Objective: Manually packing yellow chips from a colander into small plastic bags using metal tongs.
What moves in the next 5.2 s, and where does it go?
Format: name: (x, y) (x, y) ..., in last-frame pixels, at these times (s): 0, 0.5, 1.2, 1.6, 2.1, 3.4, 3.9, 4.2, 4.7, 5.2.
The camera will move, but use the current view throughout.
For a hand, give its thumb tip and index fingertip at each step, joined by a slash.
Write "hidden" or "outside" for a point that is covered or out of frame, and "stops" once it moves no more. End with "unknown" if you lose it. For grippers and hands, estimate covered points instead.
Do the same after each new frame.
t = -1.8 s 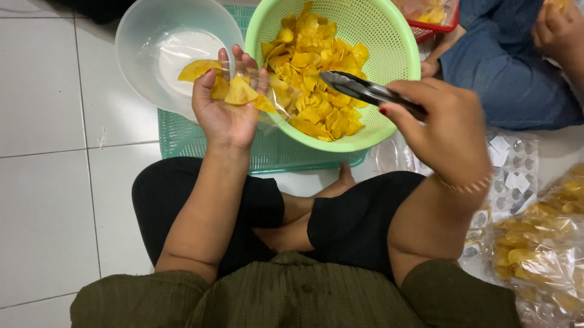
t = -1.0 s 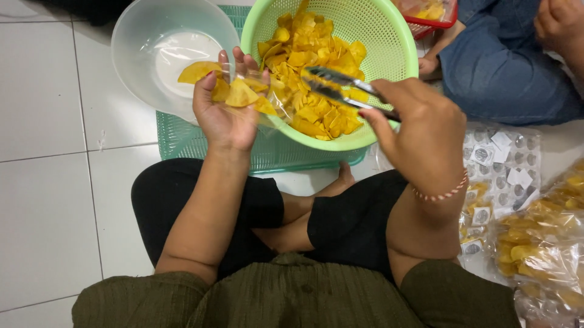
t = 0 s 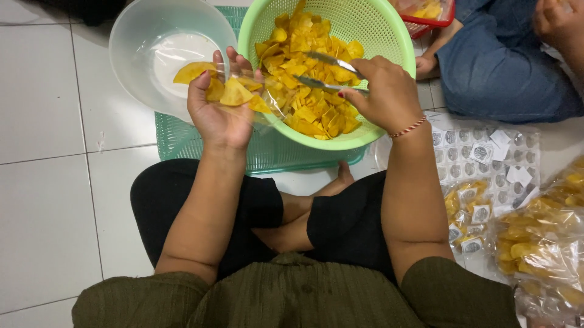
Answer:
metal tongs with black grips: (338, 76) (338, 68) (340, 79) (347, 65) (346, 109) (334, 108) (337, 85) (334, 83) (341, 79) (330, 117)
yellow chip: hidden hidden hidden hidden hidden hidden hidden hidden (298, 62) (269, 109)
left hand: (207, 75)/(217, 53) (210, 76)/(218, 55) (211, 75)/(218, 56) (209, 76)/(218, 55) (204, 75)/(212, 50) (221, 78)/(226, 50) (213, 79)/(218, 52) (213, 79)/(219, 52) (209, 77)/(214, 50) (221, 80)/(226, 52)
right hand: (346, 93)/(354, 65) (339, 86)/(360, 63) (349, 92)/(352, 69) (357, 73)/(360, 59) (362, 120)/(359, 98) (350, 125)/(347, 97) (346, 94)/(353, 86) (341, 89)/(351, 90) (353, 87)/(354, 80) (349, 125)/(348, 109)

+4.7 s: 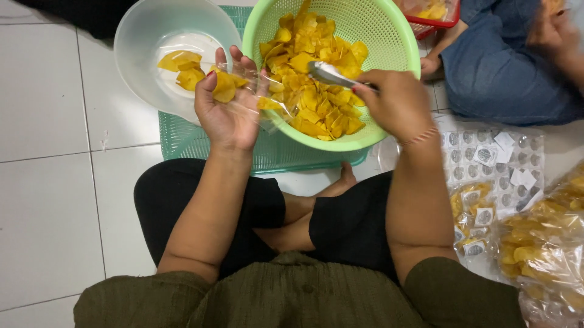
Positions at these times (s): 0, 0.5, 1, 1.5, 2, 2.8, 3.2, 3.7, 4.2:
metal tongs with black grips: (345, 80) (334, 118) (370, 68) (347, 78) (357, 115) (315, 114) (309, 110) (366, 77) (331, 74)
small clear plastic bag of chips: (226, 85) (231, 86) (232, 87) (232, 86) (233, 87) (240, 89) stops
yellow chip: (302, 63) (273, 110) hidden hidden hidden hidden hidden hidden hidden
left hand: (214, 76)/(218, 50) (226, 80)/(230, 52) (221, 79)/(227, 51) (219, 79)/(225, 51) (220, 78)/(228, 53) (244, 86)/(248, 57) (254, 89)/(255, 59) (225, 79)/(236, 56) (228, 79)/(237, 56)
right hand: (357, 88)/(358, 81) (353, 126)/(352, 110) (381, 80)/(386, 71) (358, 85)/(364, 83) (373, 127)/(371, 105) (331, 126)/(332, 104) (326, 129)/(328, 99) (375, 96)/(387, 70) (340, 89)/(349, 68)

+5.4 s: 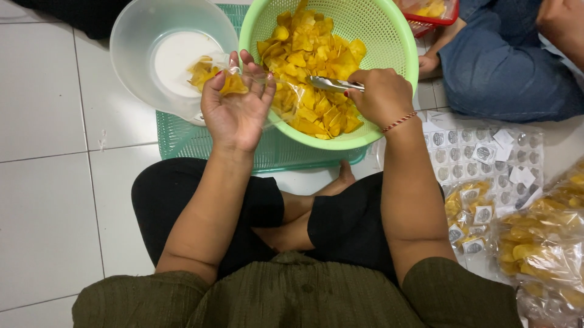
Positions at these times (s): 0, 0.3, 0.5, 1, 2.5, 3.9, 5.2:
metal tongs with black grips: (342, 86) (369, 85) (386, 111) (310, 111) (365, 83) (400, 259) (345, 101)
yellow chip: hidden (314, 68) (318, 92) hidden hidden hidden hidden
left hand: (222, 77)/(232, 54) (223, 76)/(230, 52) (226, 76)/(231, 48) (250, 86)/(255, 56) (220, 76)/(223, 46) (222, 79)/(228, 51) (219, 79)/(227, 52)
right hand: (353, 93)/(354, 82) (388, 98)/(385, 78) (403, 125)/(399, 102) (328, 124)/(325, 102) (383, 96)/(380, 77) (399, 218)/(373, 212) (352, 112)/(369, 110)

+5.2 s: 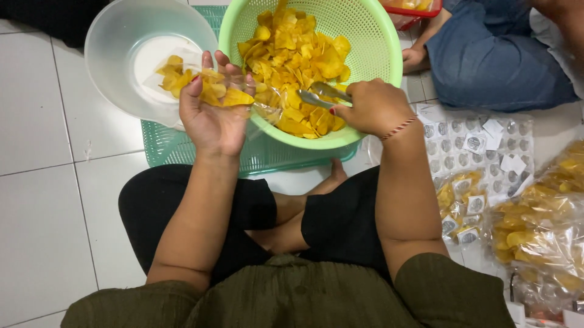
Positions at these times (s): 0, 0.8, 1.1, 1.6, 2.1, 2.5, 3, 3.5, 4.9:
metal tongs with black grips: (330, 97) (324, 95) (319, 101) (289, 106) (341, 85) (357, 60) (347, 53) (338, 62) (274, 127)
small clear plastic bag of chips: (215, 89) (223, 90) (223, 90) (231, 88) (203, 75) (204, 91) (177, 95) stops
left hand: (198, 81)/(205, 51) (204, 79)/(215, 52) (204, 79)/(214, 53) (244, 94)/(240, 59) (180, 61)/(206, 43) (164, 82)/(211, 68) (151, 125)/(211, 110) (189, 157)/(154, 127) (161, 131)/(159, 123)
right hand: (338, 109)/(355, 106) (345, 111)/(340, 84) (342, 118)/(338, 86) (310, 118)/(308, 96) (357, 114)/(355, 67) (373, 93)/(378, 50) (361, 84)/(370, 51) (354, 90)/(357, 63) (297, 133)/(284, 114)

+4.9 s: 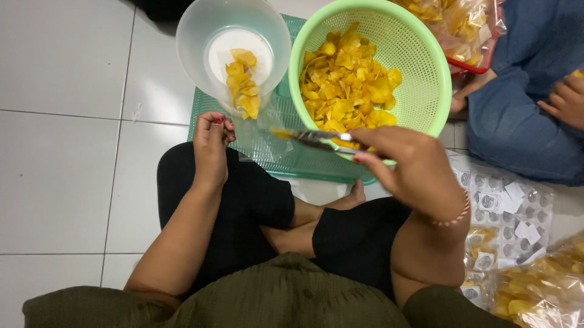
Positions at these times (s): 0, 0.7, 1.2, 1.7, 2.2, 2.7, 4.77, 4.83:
metal tongs with black grips: (338, 142) (358, 124) (356, 107) (362, 100) (338, 139) (330, 138) (543, 51) (542, 51)
yellow chip: hidden hidden hidden hidden (285, 134) (246, 124) hidden hidden
left hand: (220, 123)/(221, 115) (231, 131)/(229, 120) (230, 126)/(224, 119) (229, 127)/(223, 117) (229, 126)/(224, 117) (234, 129)/(227, 116) unknown
right hand: (359, 153)/(350, 132) (371, 146)/(377, 109) (367, 122)/(371, 106) (369, 113)/(375, 101) (359, 153)/(350, 131) (340, 160)/(335, 125) (526, 93)/(547, 56) (528, 94)/(545, 60)

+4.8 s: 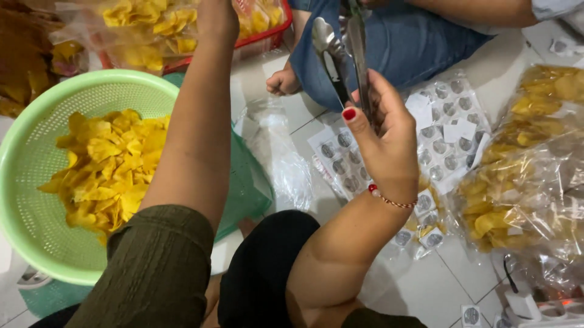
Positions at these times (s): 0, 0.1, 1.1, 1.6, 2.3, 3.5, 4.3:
metal tongs with black grips: (349, 73) (354, 72) (364, 169) (382, 143) (373, 156) hidden (400, 158)
right hand: (343, 113)/(363, 74) (350, 112)/(367, 76) (362, 168)/(359, 168) (380, 154)/(385, 162) (370, 164)/(380, 164) (370, 179)/(374, 180) (388, 184)/(396, 179)

